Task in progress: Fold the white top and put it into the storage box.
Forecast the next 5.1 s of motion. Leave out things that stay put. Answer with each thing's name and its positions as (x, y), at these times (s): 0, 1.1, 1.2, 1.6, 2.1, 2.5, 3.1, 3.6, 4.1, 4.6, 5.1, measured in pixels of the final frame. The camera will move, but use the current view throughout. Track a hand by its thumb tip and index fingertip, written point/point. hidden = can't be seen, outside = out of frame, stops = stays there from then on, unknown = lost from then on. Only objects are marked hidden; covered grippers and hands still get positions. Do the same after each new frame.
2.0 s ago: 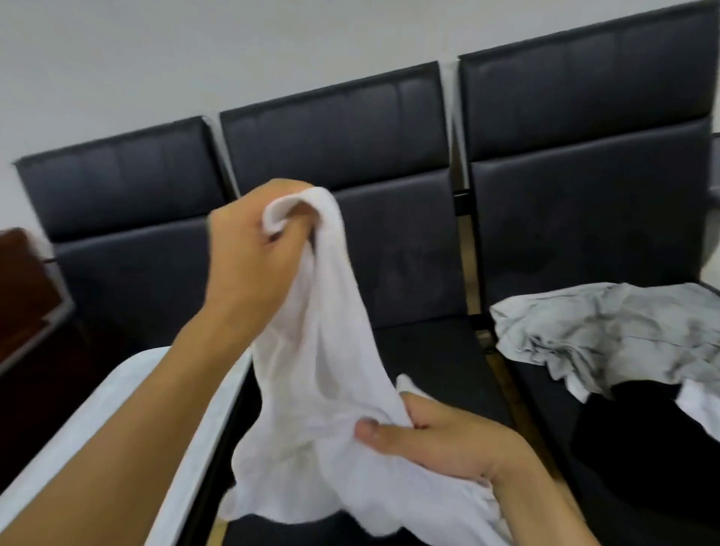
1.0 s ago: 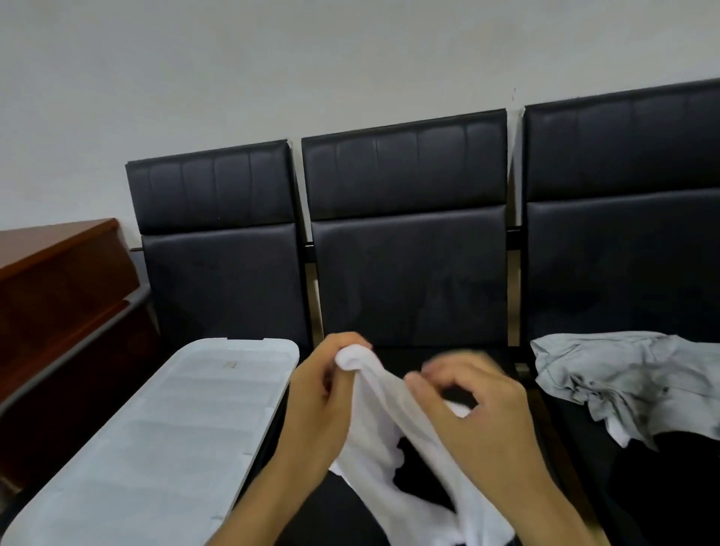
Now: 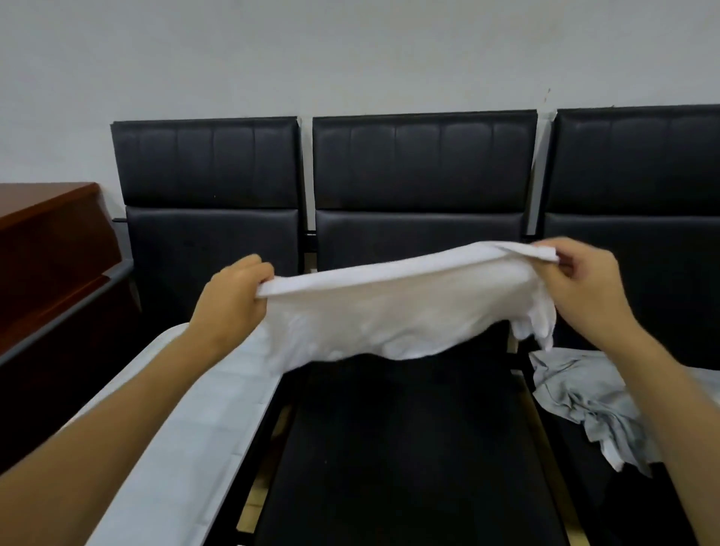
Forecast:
white tank top: (405, 306) (399, 423) (404, 419) (455, 469) (485, 453) (502, 450) (511, 455) (489, 444) (420, 440) (413, 458) (421, 411)
left hand: (257, 294)/(262, 296) (526, 427)/(516, 407) (536, 421)/(519, 398) (538, 410)/(529, 400) (559, 392)/(559, 389) (600, 394)/(592, 378) (588, 391)/(595, 385) (556, 361)/(559, 359) (421, 361)/(427, 366) (461, 399)/(455, 396) (368, 329)/(344, 323)
right hand: (534, 258)/(520, 252) (521, 451)/(543, 468) (529, 453)/(542, 476) (549, 438)/(536, 436) (625, 448)/(621, 443) (663, 465)/(660, 474) (672, 473)/(673, 483) (630, 438)/(632, 448) (466, 432)/(469, 446) (482, 479)/(485, 477) (497, 369)/(494, 382)

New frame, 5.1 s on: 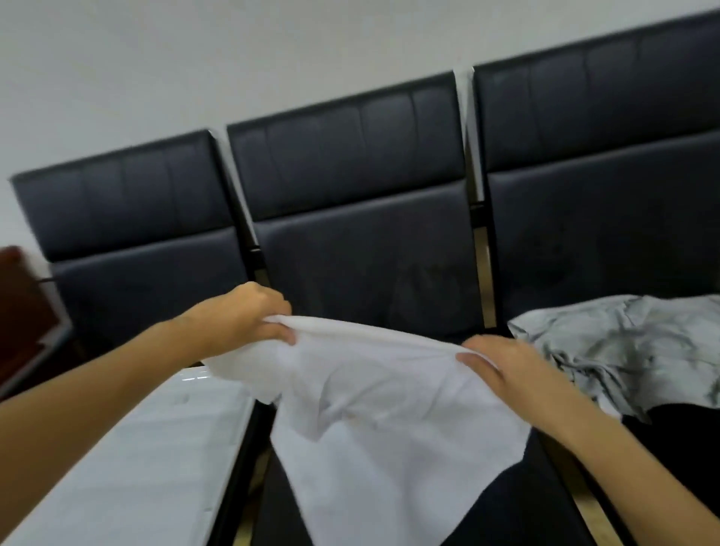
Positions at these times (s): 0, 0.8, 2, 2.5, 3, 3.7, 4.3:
white tank top: (382, 417) (320, 538) (390, 468) (430, 470) (407, 475) (360, 521) outside
left hand: (306, 338)/(284, 337) (153, 402)/(151, 400) (322, 545)/(316, 525) (472, 406)/(477, 371) (410, 365)/(415, 375) (378, 456)/(404, 435) outside
right hand: (456, 350)/(459, 365) (454, 331)/(462, 339) (465, 498)/(483, 479) (512, 477)/(532, 476) (475, 459)/(472, 463) (392, 498)/(407, 451) outside

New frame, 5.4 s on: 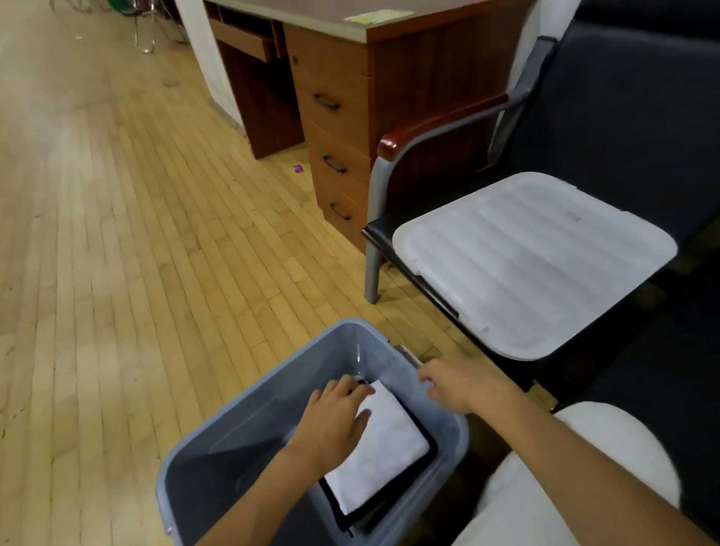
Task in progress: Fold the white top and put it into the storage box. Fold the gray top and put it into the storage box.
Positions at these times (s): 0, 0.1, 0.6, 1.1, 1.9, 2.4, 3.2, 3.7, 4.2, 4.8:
left hand: (372, 404)/(378, 380) (416, 368)/(420, 355) outside outside outside outside outside outside outside outside
right hand: (430, 384)/(428, 387) (438, 360)/(440, 366) outside outside outside outside outside outside outside outside

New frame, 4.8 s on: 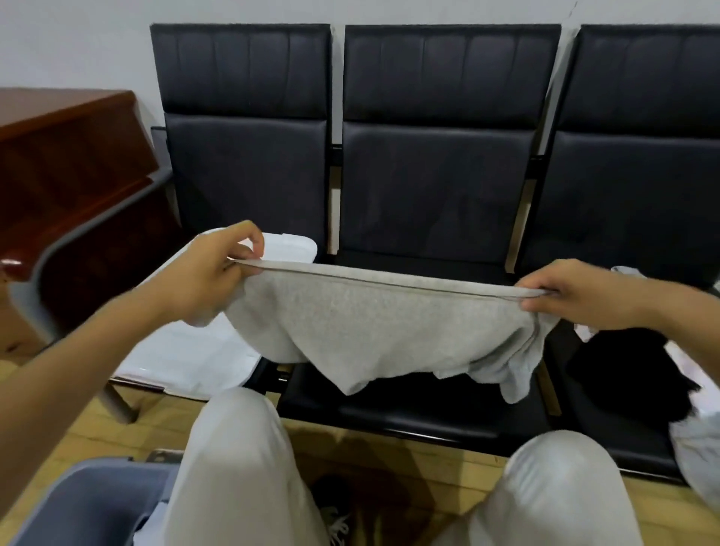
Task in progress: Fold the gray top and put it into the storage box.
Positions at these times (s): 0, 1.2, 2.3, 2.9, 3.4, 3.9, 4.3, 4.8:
gray tank top: (388, 326) (409, 322) (460, 333) (455, 317) (462, 306) (470, 315) (471, 326) (438, 302)
left hand: (241, 266)/(264, 265) (320, 360)/(299, 358) (522, 291)/(517, 285) (553, 257)/(551, 250) (556, 231)/(566, 225) (563, 256)/(570, 255) (564, 273)/(572, 271) (416, 259)/(425, 264)
right hand: (521, 304)/(537, 318) (488, 387)/(487, 385) (552, 304)/(547, 303) (511, 304)/(532, 309) (576, 296)/(566, 294) (610, 329)/(610, 331) (606, 321)/(620, 324) (472, 299)/(464, 300)

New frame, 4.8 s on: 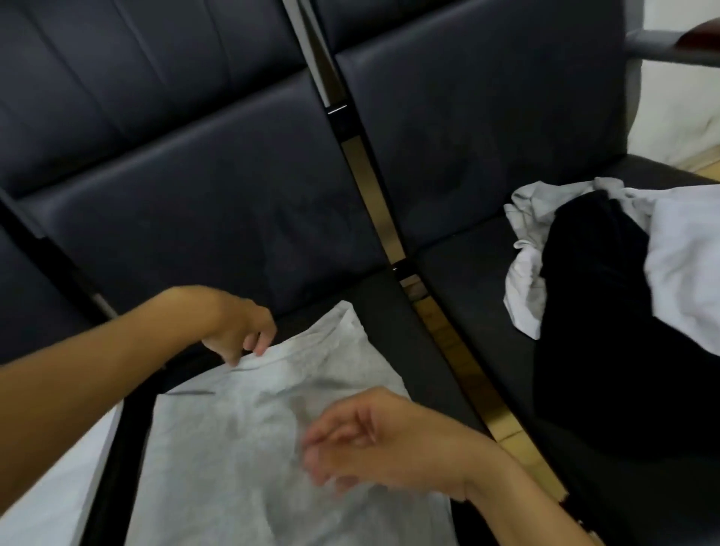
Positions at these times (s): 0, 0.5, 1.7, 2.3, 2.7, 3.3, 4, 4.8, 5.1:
gray tank top: (287, 439) (323, 454) hidden hidden outside (291, 502) outside (336, 519) outside
left hand: (234, 365)/(254, 363) (344, 334)/(344, 338) unknown
right hand: (310, 451)/(305, 448) (415, 458)/(414, 434) unknown

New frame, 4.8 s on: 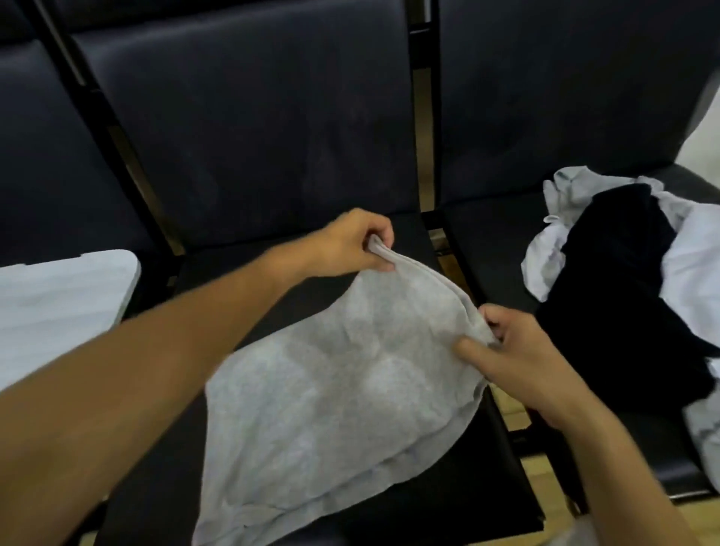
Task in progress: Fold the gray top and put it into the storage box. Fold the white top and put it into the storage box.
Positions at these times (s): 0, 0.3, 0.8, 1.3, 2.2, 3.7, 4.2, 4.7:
gray tank top: (343, 394) (260, 430) (286, 457) outside outside hidden hidden hidden
white top: (693, 265) (693, 265) (693, 265) (693, 265) (693, 265) (693, 265) outside (350, 329)
left hand: (389, 270)/(384, 258) (179, 343)/(207, 353) (297, 375)/(295, 365) outside outside (678, 324)/(694, 260) outside (65, 148)/(88, 202)
right hand: (451, 341)/(464, 345) (260, 457)/(269, 453) (323, 425)/(338, 414) outside outside (701, 329)/outside outside (520, 271)/(478, 242)

